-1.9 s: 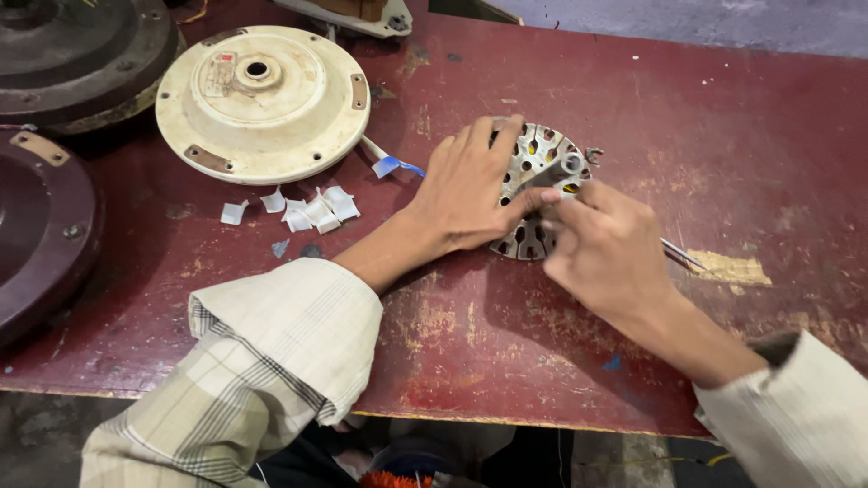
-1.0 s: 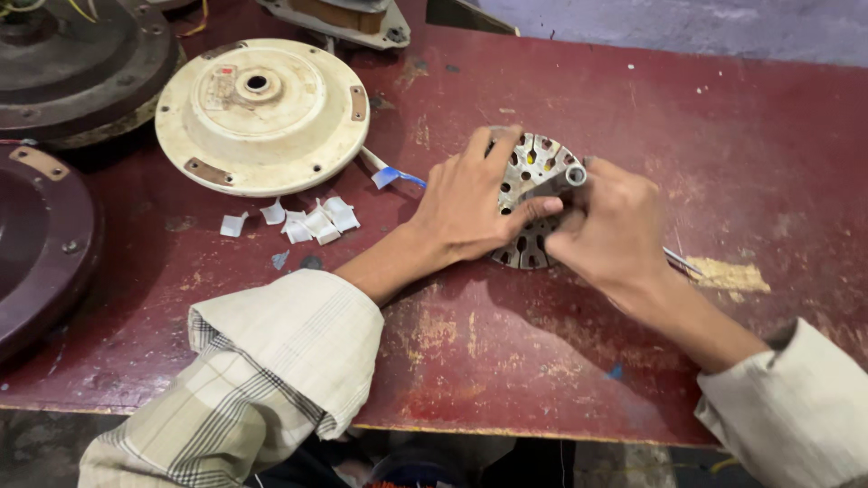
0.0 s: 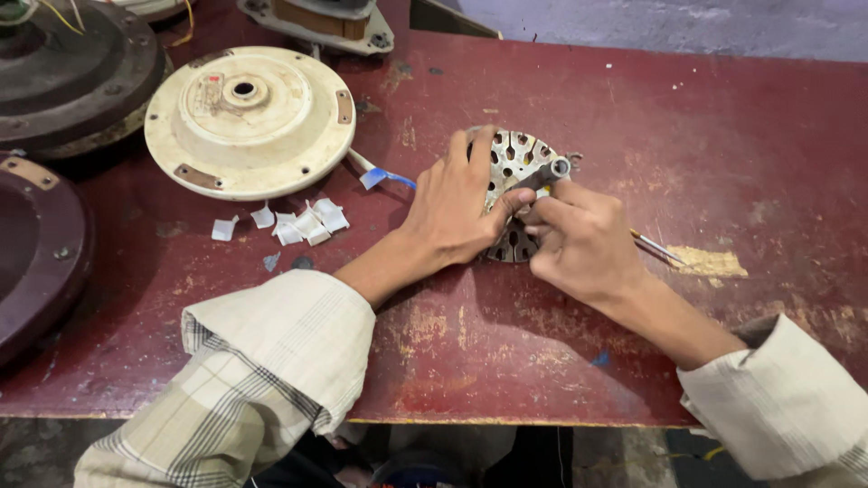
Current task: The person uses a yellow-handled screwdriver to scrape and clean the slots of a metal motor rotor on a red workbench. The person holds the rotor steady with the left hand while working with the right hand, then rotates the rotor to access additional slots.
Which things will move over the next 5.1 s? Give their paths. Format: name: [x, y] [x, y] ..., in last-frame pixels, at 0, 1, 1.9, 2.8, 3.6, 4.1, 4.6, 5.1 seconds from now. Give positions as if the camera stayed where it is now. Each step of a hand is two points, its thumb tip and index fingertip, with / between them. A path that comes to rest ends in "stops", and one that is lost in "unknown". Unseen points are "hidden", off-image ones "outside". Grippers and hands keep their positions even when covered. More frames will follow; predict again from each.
right hand: [552, 214]/[540, 209] [558, 209]/[543, 200] [552, 226]/[542, 218] [548, 237]/[536, 221] [549, 231]/[541, 223] [550, 233]/[540, 221] [545, 227]/[541, 220] [555, 234]/[540, 222]

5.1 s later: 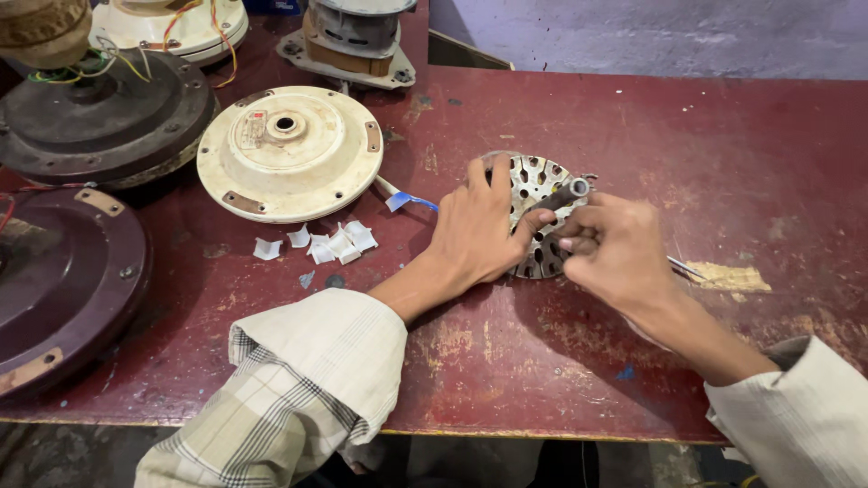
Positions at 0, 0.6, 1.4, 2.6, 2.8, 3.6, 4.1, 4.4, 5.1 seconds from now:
right hand: [581, 249]/[566, 237] [579, 238]/[581, 228] [564, 235]/[559, 221] [577, 234]/[566, 233] [581, 232]/[571, 230] [590, 222]/[570, 214] [592, 229]/[567, 223] [585, 218]/[568, 211] [576, 226]/[555, 215]

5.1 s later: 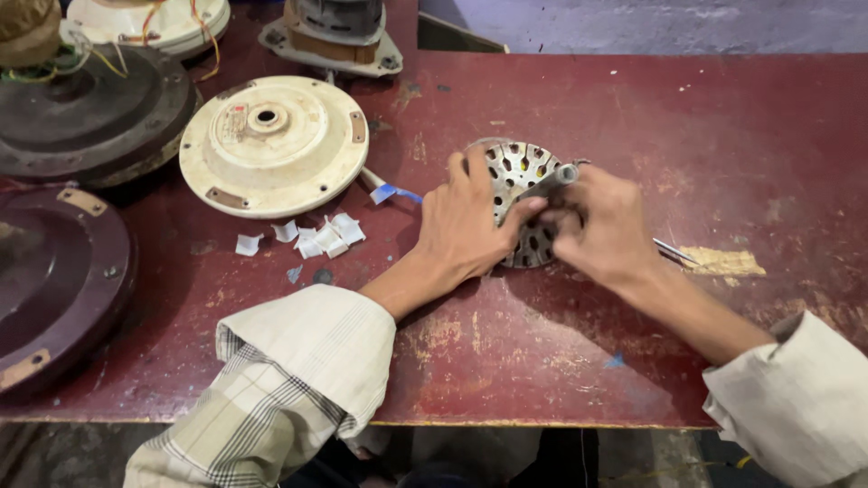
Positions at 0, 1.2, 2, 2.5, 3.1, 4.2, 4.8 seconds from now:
small brown piece of sandpaper: hidden [653, 141] [633, 158] [628, 156] [561, 184] [559, 204] hidden
left hand: [543, 200]/[479, 145] [528, 201]/[495, 145] [534, 202]/[514, 142] [528, 203]/[519, 162] [531, 207]/[518, 153] [544, 206]/[512, 155] [545, 210]/[491, 155]
right hand: [565, 218]/[544, 207] [659, 140]/[656, 143] [616, 160]/[619, 142] [611, 156]/[610, 142] [597, 193]/[567, 189] [585, 214]/[567, 212] [578, 225]/[552, 210]

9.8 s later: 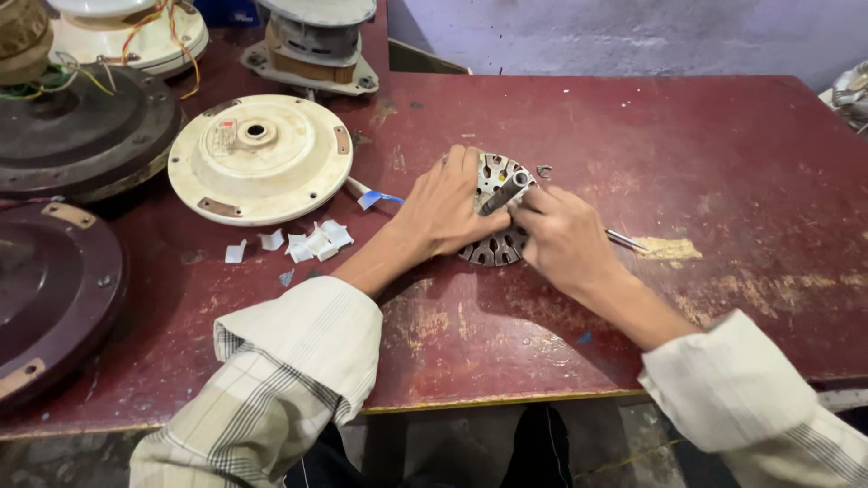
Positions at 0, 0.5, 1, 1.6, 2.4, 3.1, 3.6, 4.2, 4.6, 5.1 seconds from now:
small brown piece of sandpaper: hidden hidden [560, 135] [560, 144] [551, 137] [544, 141] [549, 145] [520, 200] hidden hidden
right hand: [542, 220]/[521, 206] [535, 211]/[522, 202] [572, 138]/[564, 132] [562, 145]/[561, 140] [558, 143]/[548, 129] [550, 139]/[543, 125] [550, 140]/[548, 134] [555, 194]/[525, 194] [541, 196]/[535, 194] [544, 195]/[534, 194]

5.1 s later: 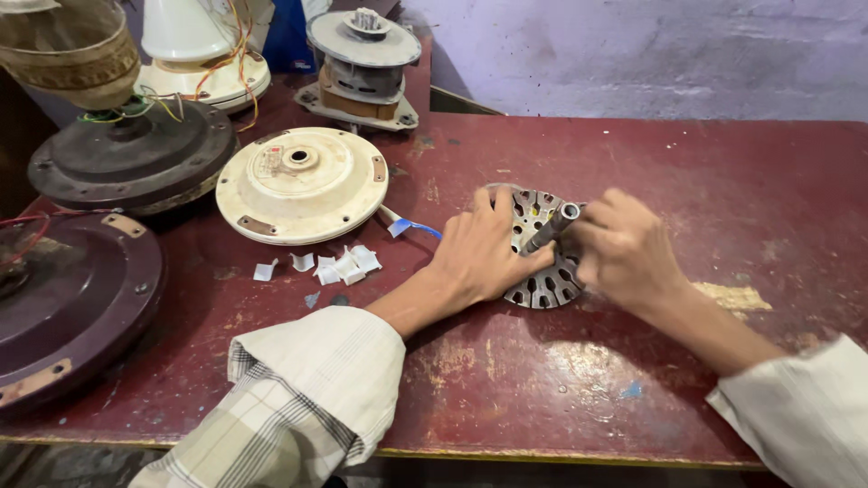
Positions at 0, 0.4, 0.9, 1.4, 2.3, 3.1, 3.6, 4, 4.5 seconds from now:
small brown piece of sandpaper: hidden hidden [563, 265] [554, 272] [551, 244] [551, 240] [551, 248] [542, 260] [554, 238]
left hand: [551, 252]/[501, 200] [550, 251]/[498, 206] [563, 249]/[501, 189] [557, 250]/[497, 192] [539, 223]/[497, 203] [534, 221]/[499, 198] [526, 222]/[509, 196] [529, 220]/[515, 191] [535, 223]/[512, 199]
right hand: [590, 229]/[578, 228] [589, 238]/[573, 235] [600, 255]/[575, 261] [597, 264]/[566, 271] [590, 251]/[563, 241] [595, 239]/[564, 243] [601, 241]/[562, 248] [582, 252]/[554, 261] [579, 242]/[560, 250]

